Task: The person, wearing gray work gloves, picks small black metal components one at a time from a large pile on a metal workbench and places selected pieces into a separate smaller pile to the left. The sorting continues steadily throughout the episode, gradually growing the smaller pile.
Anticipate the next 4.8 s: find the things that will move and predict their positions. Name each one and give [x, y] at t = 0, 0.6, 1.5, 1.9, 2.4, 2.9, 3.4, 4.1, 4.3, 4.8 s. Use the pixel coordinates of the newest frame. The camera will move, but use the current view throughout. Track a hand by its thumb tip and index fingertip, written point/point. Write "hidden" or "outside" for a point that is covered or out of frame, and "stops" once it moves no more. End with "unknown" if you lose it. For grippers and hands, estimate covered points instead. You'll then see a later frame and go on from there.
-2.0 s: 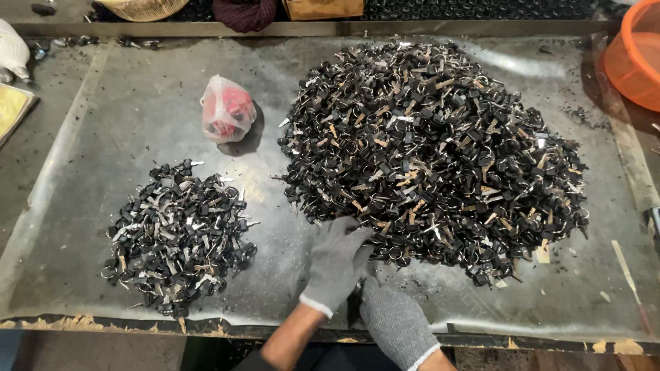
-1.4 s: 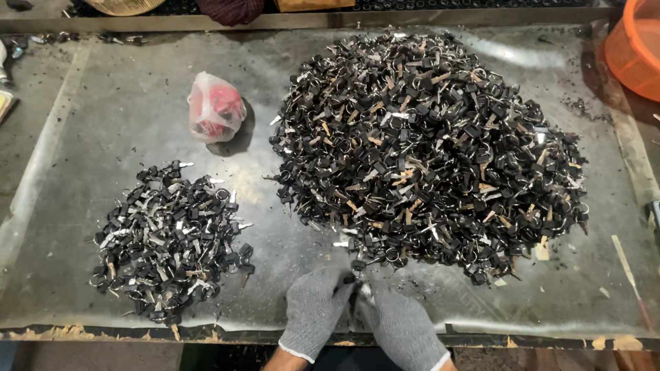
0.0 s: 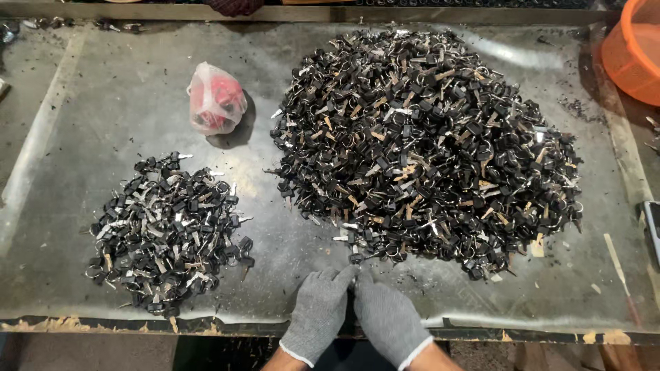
left hand: [340, 289]/[350, 268] [346, 294]/[343, 286] [356, 280]/[359, 268] [347, 286]/[345, 277] [347, 281]/[349, 274] [348, 279]/[349, 271] [344, 282]/[345, 275] [340, 287]/[349, 265] [340, 287]/[342, 263] [342, 294]/[340, 291]
right hand: [363, 298]/[368, 277] [369, 298]/[369, 285] [367, 318]/[371, 291] [360, 298]/[370, 279] [373, 292]/[372, 268] [365, 285]/[368, 264] [366, 285]/[373, 278] [363, 295]/[368, 275] [350, 284]/[354, 270] [367, 300]/[376, 277]

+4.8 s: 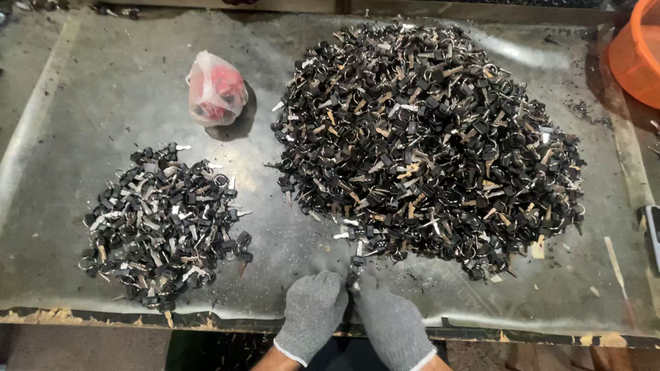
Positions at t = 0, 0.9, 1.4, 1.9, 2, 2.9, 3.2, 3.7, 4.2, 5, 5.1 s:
black-headed keys on a ring: [356, 266] [247, 251] stops
black-headed keys on a ring: hidden [359, 265] [350, 269] [352, 265] [350, 259] [357, 275] [355, 276] [362, 281] [360, 268] stops
left hand: [341, 291]/[339, 287] [350, 260]/[353, 249] [340, 286]/[342, 277] [338, 285]/[341, 275] [338, 286]/[339, 271] [340, 299]/[341, 288] [343, 296]/[338, 294] [346, 288]/[350, 275] [342, 277]/[342, 264] stops
right hand: [366, 297]/[375, 274] [366, 294]/[376, 272] [360, 289]/[370, 280] [361, 294]/[364, 277] [362, 290]/[368, 273] [368, 303]/[371, 287] [358, 297]/[365, 289] [364, 317]/[370, 300] [373, 298]/[378, 269] [374, 285]/[372, 273] [375, 283]/[374, 273]

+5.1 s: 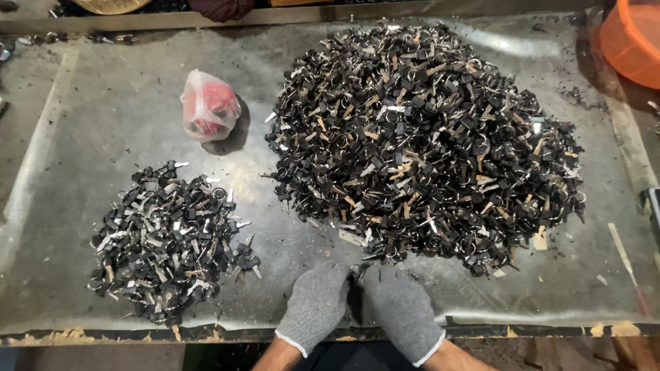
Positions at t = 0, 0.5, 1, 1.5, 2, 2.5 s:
left hand: [343, 283]/[346, 273] [343, 287]/[347, 272] [339, 296]/[344, 270] [343, 287]/[341, 267] [346, 291]/[337, 262] [346, 300]/[345, 298]
right hand: [378, 285]/[377, 274] [368, 284]/[370, 275] [372, 290]/[377, 272] [375, 293]/[376, 279] [365, 278]/[373, 274] [372, 303]/[379, 295]

